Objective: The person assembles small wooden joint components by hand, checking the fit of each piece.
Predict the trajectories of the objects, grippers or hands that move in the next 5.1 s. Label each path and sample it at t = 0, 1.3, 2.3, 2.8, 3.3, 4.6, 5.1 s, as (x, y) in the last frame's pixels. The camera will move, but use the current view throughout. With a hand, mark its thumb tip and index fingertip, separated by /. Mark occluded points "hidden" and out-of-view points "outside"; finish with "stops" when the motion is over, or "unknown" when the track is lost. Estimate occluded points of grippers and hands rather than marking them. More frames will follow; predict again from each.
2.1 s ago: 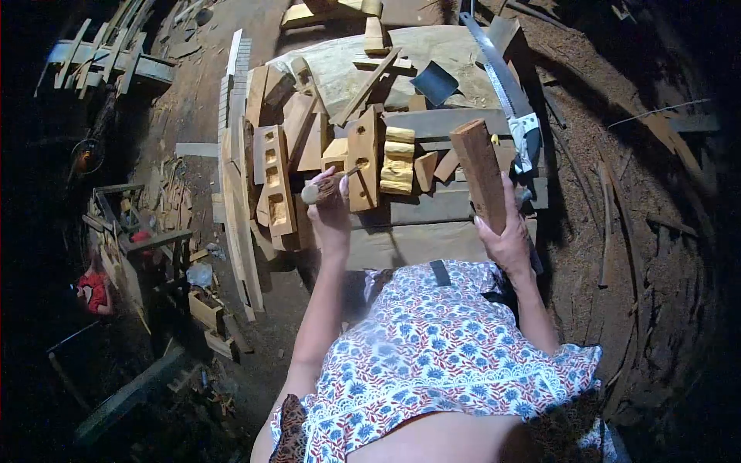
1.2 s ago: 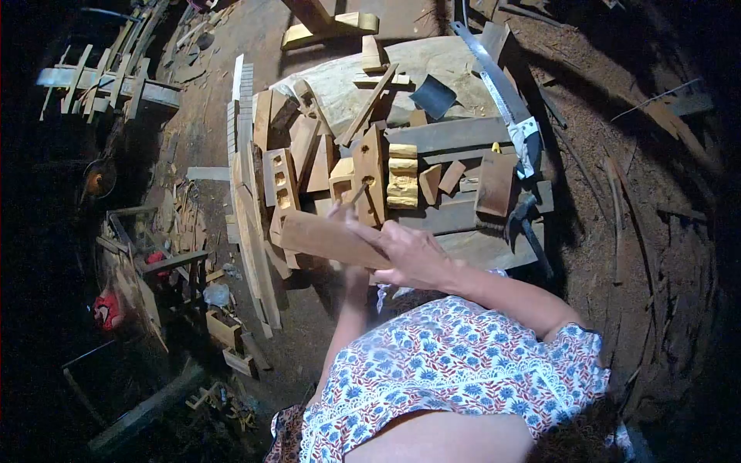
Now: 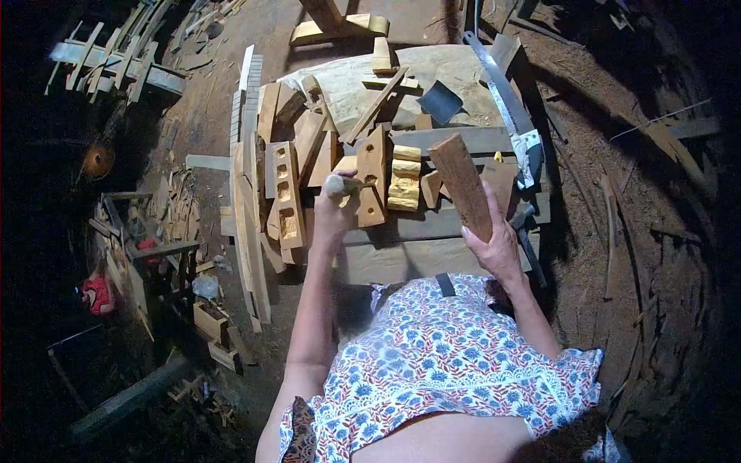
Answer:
wood-handled chisel: (346, 185) (327, 216) (393, 206) (386, 196) (332, 213) hidden (376, 230)
long brown wooden block mallet: (463, 191) (487, 204) (440, 221) (441, 203) (486, 197) (383, 203) (465, 178)
left hand: (357, 191)/(353, 175) (341, 214)/(331, 202) (394, 213)/(389, 188) (407, 205)/(404, 186) (349, 213)/(331, 200) (372, 207)/(371, 186) (372, 240)/(380, 229)
right hand: (464, 232)/(487, 181) (481, 238)/(507, 195) (444, 258)/(463, 211) (453, 248)/(463, 195) (480, 236)/(508, 194) (412, 246)/(407, 193) (457, 223)/(487, 176)

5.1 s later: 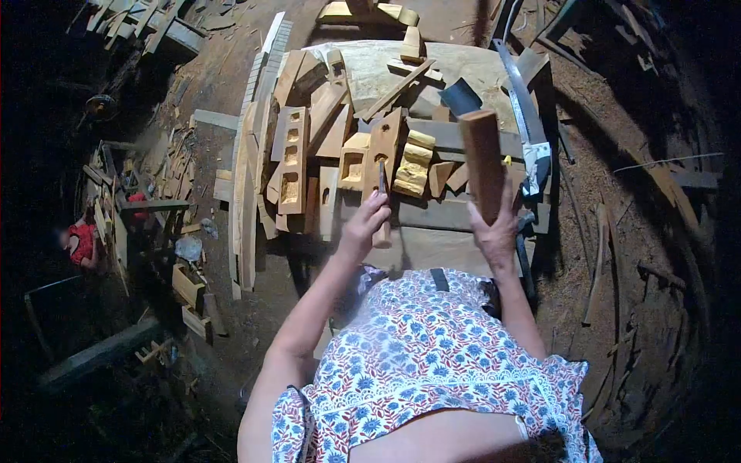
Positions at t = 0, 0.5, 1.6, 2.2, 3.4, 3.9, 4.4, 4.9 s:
wood-handled chisel: (382, 206) (347, 185) (360, 146) (356, 153) (355, 171) (364, 164) (329, 168) (343, 162)
long brown wooden block mallet: (483, 167) (493, 210) (362, 171) (370, 168) (414, 214) (336, 197) (453, 247) (451, 248)
left hand: (376, 216)/(387, 205) (353, 194)/(352, 174) (360, 165)/(369, 153) (361, 171)/(374, 154) (346, 178)/(362, 161) (351, 187)/(364, 168) (339, 182)/(337, 160) (352, 171)/(348, 154)
right hand: (467, 210)/(504, 168) (480, 243)/(515, 209) (362, 219)/(386, 169) (373, 215)/(395, 164) (380, 254)/(424, 224) (353, 239)/(362, 191) (421, 271)/(468, 254) (421, 271)/(469, 256)

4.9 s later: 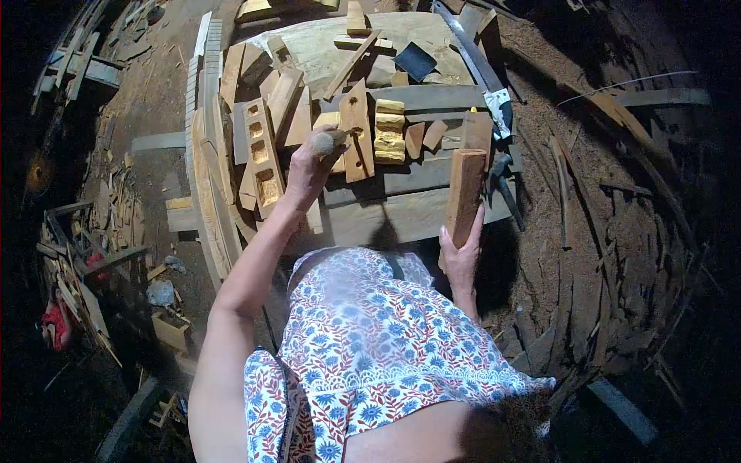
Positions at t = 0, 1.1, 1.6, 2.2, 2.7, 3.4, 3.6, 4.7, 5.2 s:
wood-handled chisel: (332, 140) (322, 110) (310, 115) (374, 95) (397, 103) (407, 111) (413, 107) (351, 114) (361, 110)
long brown wooden block mallet: (463, 200) (329, 92) (462, 142) (473, 119) (515, 120) (450, 138) (461, 139) (377, 117) (390, 79)
left hand: (343, 147)/(336, 130) (321, 105)/(321, 106) (311, 111)/(308, 113) (395, 108)/(386, 85) (413, 122)/(429, 105) (424, 125)/(431, 112) (422, 118)/(421, 105) (369, 117)/(360, 98) (369, 124)/(359, 109)
right hand: (442, 230)/(482, 203) (373, 135)/(357, 72) (454, 179)/(480, 134) (454, 165)/(491, 121) (482, 143)/(496, 136) (439, 165)/(470, 130) (446, 167)/(481, 136) (391, 160)/(417, 103) (389, 148)/(411, 76)

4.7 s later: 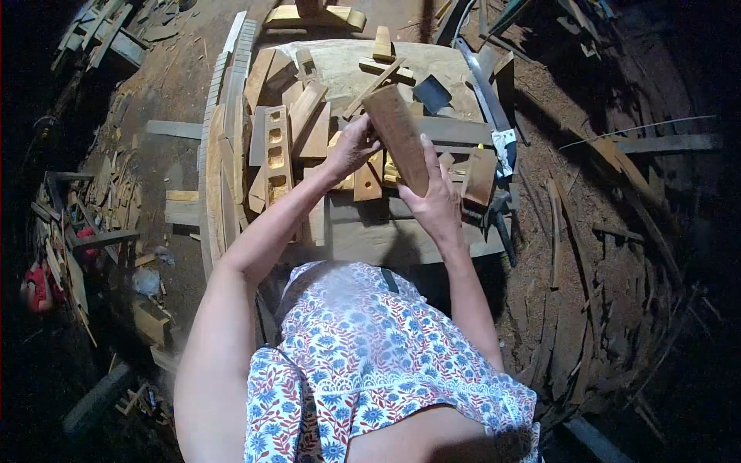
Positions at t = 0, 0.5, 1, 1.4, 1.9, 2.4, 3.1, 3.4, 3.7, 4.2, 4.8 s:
wood-handled chisel: (372, 135) (383, 133) (350, 195) (342, 166) (361, 177) (352, 177) (338, 177) (362, 191) (385, 194) (384, 185) (388, 200)
long brown wooden block mallet: (399, 141) (420, 109) (458, 189) (465, 212) (455, 194) (377, 200) (464, 235) (458, 229) (480, 236) (413, 229) (431, 227)
left hand: (388, 141)/(383, 122) (387, 148)/(381, 132) (349, 201)/(355, 190) (352, 171)/(348, 152) (366, 184)/(367, 163) (373, 190)/(375, 168) (348, 172)/(347, 158) (369, 196)/(369, 176) (381, 201)/(393, 182) (391, 198)/(402, 183) (391, 205)/(398, 192)
right hand: (406, 183)/(437, 134) (408, 171)/(440, 110) (442, 215)/(480, 184) (446, 235)/(485, 211) (426, 234)/(471, 201) (389, 242)/(409, 196) (441, 255)/(482, 238) (436, 251)/(477, 231) (437, 257)/(479, 243) (402, 258)/(438, 233) (413, 255)/(448, 234)

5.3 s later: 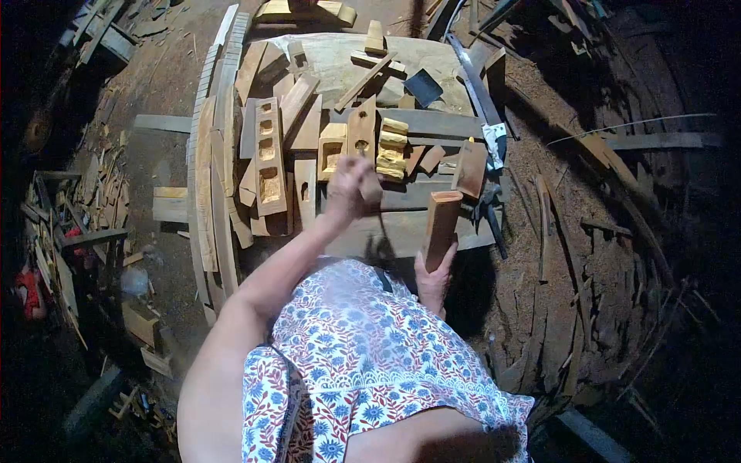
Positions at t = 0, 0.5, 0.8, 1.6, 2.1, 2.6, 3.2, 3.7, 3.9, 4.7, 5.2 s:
wood-handled chisel: (367, 181) (368, 181) (399, 176) (411, 157) (374, 124) (334, 124) (322, 128) (319, 132) (319, 133) (316, 139) (329, 126)
long brown wooden block mallet: (440, 229) (448, 226) (476, 233) (478, 216) (492, 227) (475, 227) (321, 107) (279, 116) (290, 113) (333, 89) (455, 154)
left hand: (370, 186)/(372, 170) (375, 185)/(372, 165) (400, 180)/(407, 165) (421, 161)/(423, 155) (383, 134)/(376, 122) (350, 125)/(335, 122) (331, 128)/(324, 121) (328, 135)/(326, 136) (325, 134)/(324, 126) (323, 131)/(323, 149) (342, 131)/(337, 123)
right hand: (416, 255)/(456, 241) (422, 252)/(460, 237) (435, 256)/(473, 245) (456, 222)/(466, 218) (481, 236)/(497, 238) (462, 239)/(483, 229) (345, 130)/(323, 81) (311, 128)/(291, 108) (306, 127)/(292, 110) (359, 136)/(355, 74) (449, 192)/(477, 149)

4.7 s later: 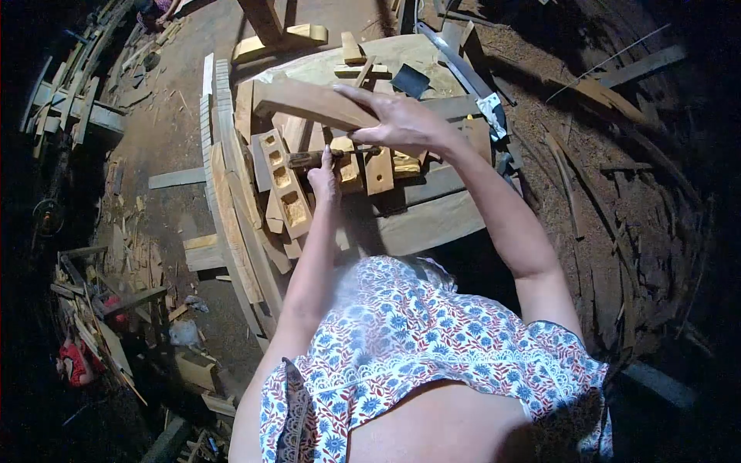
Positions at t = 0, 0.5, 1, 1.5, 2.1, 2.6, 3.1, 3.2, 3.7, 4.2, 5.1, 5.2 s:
wood-handled chisel: (324, 156) (333, 141) (401, 132) (422, 149) (420, 148) (422, 147) (349, 158) (324, 168) (354, 152) (347, 167) (337, 174) (346, 159)
long brown wooden block mallet: (324, 106) (452, 133) (473, 121) (489, 171) (463, 171) (468, 173) (501, 156) (510, 153) (494, 139) (387, 178) (469, 148) (488, 136)
left hand: (328, 147)/(334, 163) (346, 142)/(339, 136) (409, 146)/(404, 130) (430, 152)/(431, 138) (431, 151)/(433, 137) (432, 151)/(435, 136) (369, 154)/(363, 154) (342, 156)/(346, 167) (364, 145)/(353, 144) (372, 194)/(365, 182) (345, 166)/(344, 167) (356, 151)/(347, 149)
right hand: (359, 141)/(340, 88) (456, 169)/(471, 123) (459, 161)/(482, 125) (468, 190)/(493, 179) (452, 191)/(482, 172) (458, 194)/(486, 168) (499, 177)/(512, 151) (509, 174)/(519, 149) (498, 161)/(504, 128) (423, 193)/(401, 154) (484, 185)/(476, 138) (493, 169)/(495, 126)

